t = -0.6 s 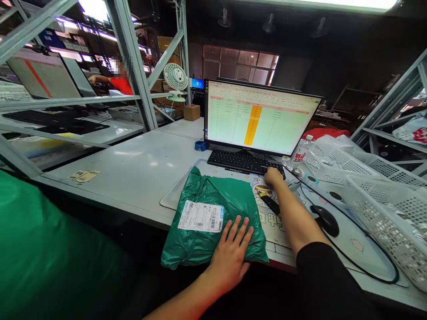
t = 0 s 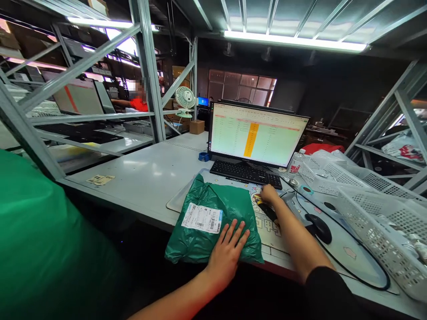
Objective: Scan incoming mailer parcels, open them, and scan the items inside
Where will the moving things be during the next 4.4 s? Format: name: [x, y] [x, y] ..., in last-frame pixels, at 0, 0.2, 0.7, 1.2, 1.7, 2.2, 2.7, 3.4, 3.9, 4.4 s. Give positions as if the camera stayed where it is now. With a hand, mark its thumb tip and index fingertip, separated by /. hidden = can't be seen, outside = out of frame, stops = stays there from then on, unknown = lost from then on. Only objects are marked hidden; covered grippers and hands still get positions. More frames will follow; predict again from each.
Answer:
green plastic mailer: [213, 222] [207, 216] [221, 187] [208, 190] [213, 212] [210, 217] [206, 237] [211, 248] [208, 257] [230, 211]
black and yellow utility knife: [268, 211] [259, 203] [283, 202] [253, 223] [265, 207] [280, 221] stops
left hand: [239, 259]/[248, 231] [210, 246]/[231, 223] [188, 169]/[189, 172] [180, 176]/[183, 177] [208, 203]/[207, 189] [218, 203]/[220, 197] [224, 248]/[223, 250] [224, 249]/[217, 242] [230, 242]/[225, 241] [254, 297]/[248, 288]
right hand: [259, 192]/[261, 191] [259, 203]/[259, 200] [284, 190]/[279, 184] [251, 221]/[248, 217] [263, 203]/[261, 198] [231, 196]/[229, 188] [234, 204]/[232, 207] [239, 221]/[239, 224] [212, 230]/[218, 226] [261, 179]/[260, 179]

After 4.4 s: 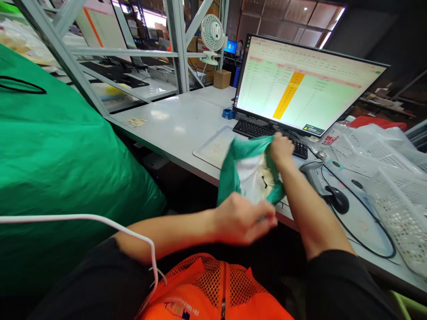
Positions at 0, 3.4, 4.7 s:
gray barcode scanner: [314, 176] [314, 176] [318, 161]
white and cream bagged items: [257, 179] [223, 153] hidden
left hand: [270, 226]/[264, 220] [232, 122]/[231, 115] unknown
right hand: [289, 142]/[286, 143] [348, 191]/[351, 188] [313, 172]/[316, 176]

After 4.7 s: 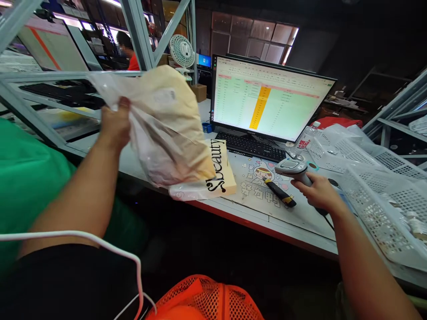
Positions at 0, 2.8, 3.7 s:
right hand: [292, 182]/[296, 184] [288, 185]/[295, 181] [262, 161]/[262, 156]

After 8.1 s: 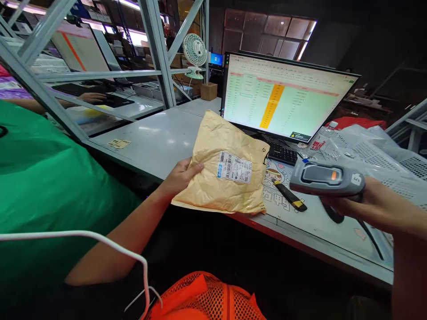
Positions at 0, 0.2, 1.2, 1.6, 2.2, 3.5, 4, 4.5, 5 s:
gray barcode scanner: [327, 180] [301, 171] [304, 185] stops
black and yellow utility knife: [290, 196] [290, 196] [290, 196] [290, 196] [275, 173] [300, 162] [269, 138] [310, 164] [284, 202]
yellow mailer: [225, 169] [230, 170] [219, 183] [220, 184] [221, 182] [241, 162] [229, 156] [214, 154] [235, 166]
left hand: [210, 164]/[210, 165] [213, 165]/[214, 166] [232, 215]/[239, 187] [230, 216]/[239, 189] [221, 208]/[239, 190] [242, 144]/[236, 146] [215, 122]/[210, 127] [189, 121]/[185, 124] [219, 148]/[223, 149]
right hand: [323, 197]/[319, 196] [301, 193]/[301, 192] [278, 152]/[282, 149] [265, 160]/[277, 153] [267, 170]/[270, 165] [289, 170]/[301, 145] [259, 143]/[266, 123] [299, 164]/[305, 160] [275, 181]/[272, 178]

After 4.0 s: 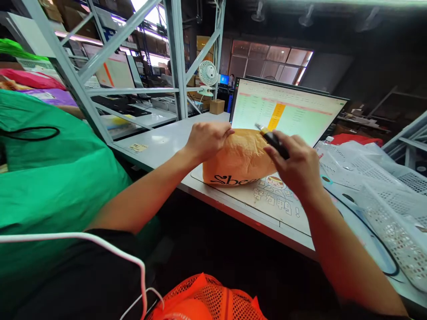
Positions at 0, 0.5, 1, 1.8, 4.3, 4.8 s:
black and yellow utility knife: [274, 142] [308, 170] [286, 203] stops
yellow mailer: [239, 158] [228, 156] [244, 166] [221, 153] [292, 238] hidden
white and cream bagged items: hidden hidden hidden hidden [231, 209] [225, 171]
left hand: [229, 130]/[224, 134] [211, 129]/[206, 131] [231, 151]/[235, 152] [216, 116]/[215, 114] [222, 209]/[222, 215] [218, 170]/[215, 174]
right hand: [265, 147]/[270, 132] [299, 170]/[305, 167] [278, 180]/[275, 178] [222, 171]/[224, 179] [356, 227]/[349, 217] unknown

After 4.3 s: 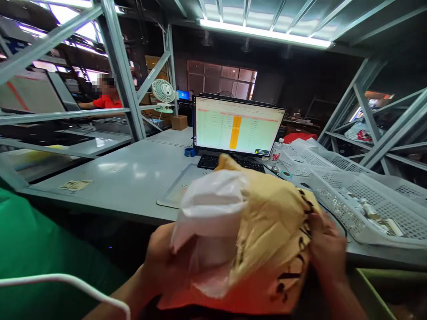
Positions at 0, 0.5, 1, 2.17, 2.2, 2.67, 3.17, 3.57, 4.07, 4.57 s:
gray barcode scanner: [273, 191] [273, 191] [273, 191] [269, 184] [270, 184] [256, 183] [255, 180] [240, 168] [231, 175] [226, 180]
white and cream bagged items: [207, 231] [197, 189] [194, 192] [200, 217] [199, 217] [200, 212] [203, 214] [205, 227] [204, 238] [206, 234]
left hand: [196, 235]/[199, 241] [188, 190]/[187, 196] [178, 183]/[173, 186] [237, 205]/[235, 195] [237, 207]/[235, 195] [240, 211]/[243, 203] [234, 194]/[233, 184] [219, 202]/[213, 194] [226, 208]/[222, 193] [226, 209]/[224, 198]

